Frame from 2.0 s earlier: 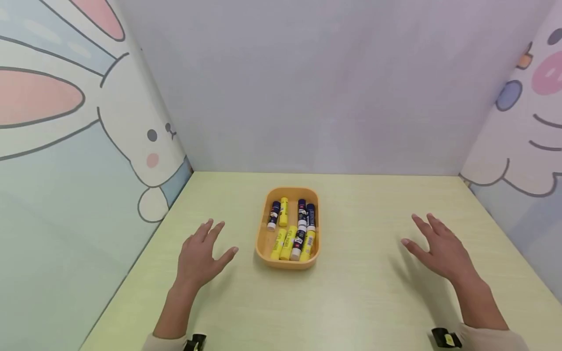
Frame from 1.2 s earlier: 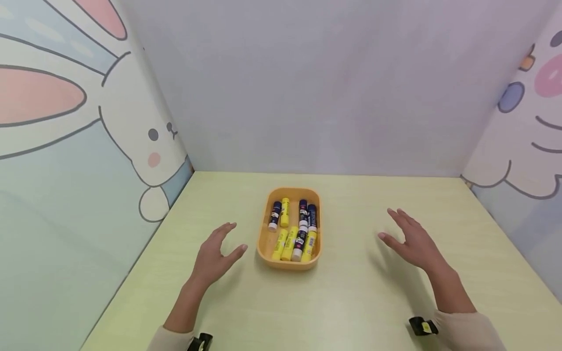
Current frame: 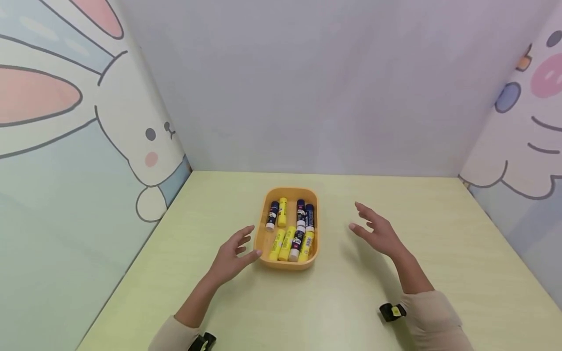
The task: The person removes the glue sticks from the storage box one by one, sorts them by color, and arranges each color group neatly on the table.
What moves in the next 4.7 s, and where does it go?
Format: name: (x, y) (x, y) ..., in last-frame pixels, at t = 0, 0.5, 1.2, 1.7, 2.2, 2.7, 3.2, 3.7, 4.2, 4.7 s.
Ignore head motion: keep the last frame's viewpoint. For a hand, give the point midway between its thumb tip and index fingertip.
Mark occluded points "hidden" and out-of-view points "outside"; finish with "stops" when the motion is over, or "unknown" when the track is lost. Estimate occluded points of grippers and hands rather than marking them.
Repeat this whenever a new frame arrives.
right hand: (357, 216) (344, 209) (327, 202) (314, 198) (297, 192) (285, 196) (280, 199) (279, 205) (279, 205) (279, 209)

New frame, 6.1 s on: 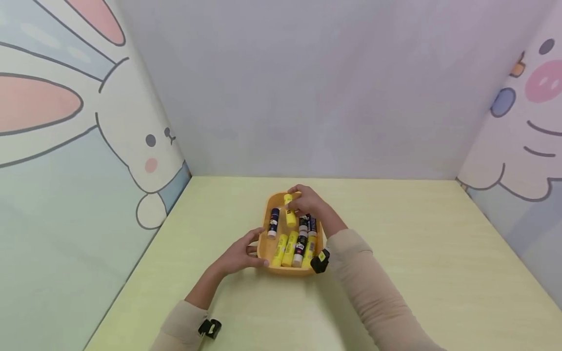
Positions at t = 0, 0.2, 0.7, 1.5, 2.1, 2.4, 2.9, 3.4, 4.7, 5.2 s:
yellow glue stick: (290, 210) (299, 209) (316, 206) (331, 206) (330, 213) stops
right hand: (286, 200) (296, 200) (316, 196) (332, 197) (331, 205) (329, 206) (329, 207) (332, 209) (317, 195) (305, 194)

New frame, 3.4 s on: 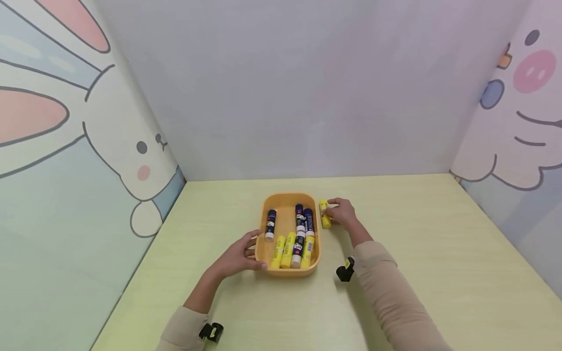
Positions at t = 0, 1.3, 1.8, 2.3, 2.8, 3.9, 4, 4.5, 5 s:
dark blue glue stick: (299, 217) (299, 217) (299, 217) (299, 217) (296, 218) (281, 219) (279, 219) (280, 220) (281, 213)
right hand: (328, 207) (312, 195) (300, 195) (289, 203) (287, 205) (281, 209) (279, 209) (278, 213) (280, 206)

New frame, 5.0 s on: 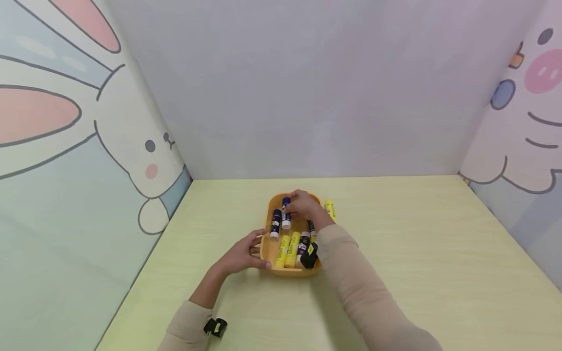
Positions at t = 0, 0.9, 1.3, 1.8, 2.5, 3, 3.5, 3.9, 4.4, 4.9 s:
dark blue glue stick: (286, 213) (297, 208) (303, 207) (311, 214) (330, 234) (333, 250) (331, 252) stops
right hand: (285, 206) (297, 198) (303, 199) (313, 205) (332, 225) (335, 241) (332, 245) (335, 241) (331, 244) (335, 233)

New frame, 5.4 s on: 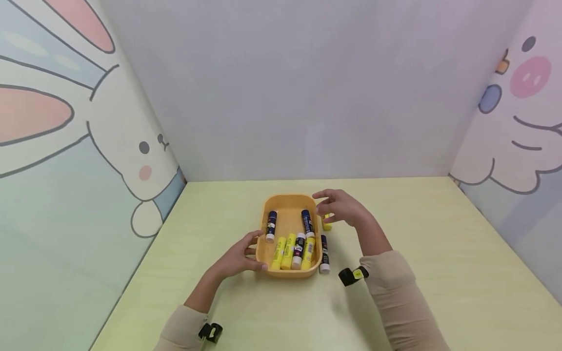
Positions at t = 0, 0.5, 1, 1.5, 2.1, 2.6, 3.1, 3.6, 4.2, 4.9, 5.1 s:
dark blue glue stick: (271, 225) (271, 225) (271, 225) (271, 225) (271, 225) (272, 226) (270, 228) (272, 222) (288, 214) (307, 214) (314, 216)
right hand: (315, 205) (288, 205) (275, 208) (275, 212) (272, 216) (271, 217) (267, 221) (270, 214) (284, 205) (306, 203) (312, 205)

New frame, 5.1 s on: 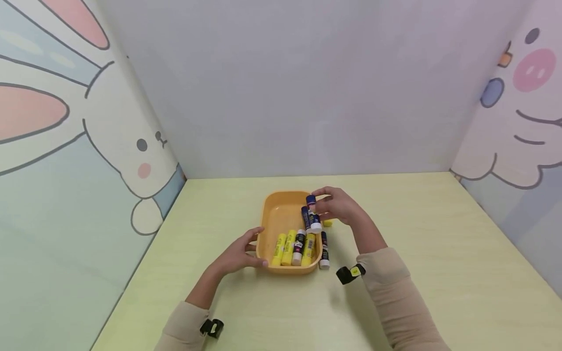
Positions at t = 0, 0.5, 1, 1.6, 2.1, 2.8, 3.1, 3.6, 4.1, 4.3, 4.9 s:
dark blue glue stick: (313, 214) (328, 225) (340, 233) (345, 246) stops
right hand: (311, 203) (327, 214) (339, 223) (345, 237) (347, 238) (348, 227) (334, 208) (307, 205) (288, 217) (284, 221) (275, 229)

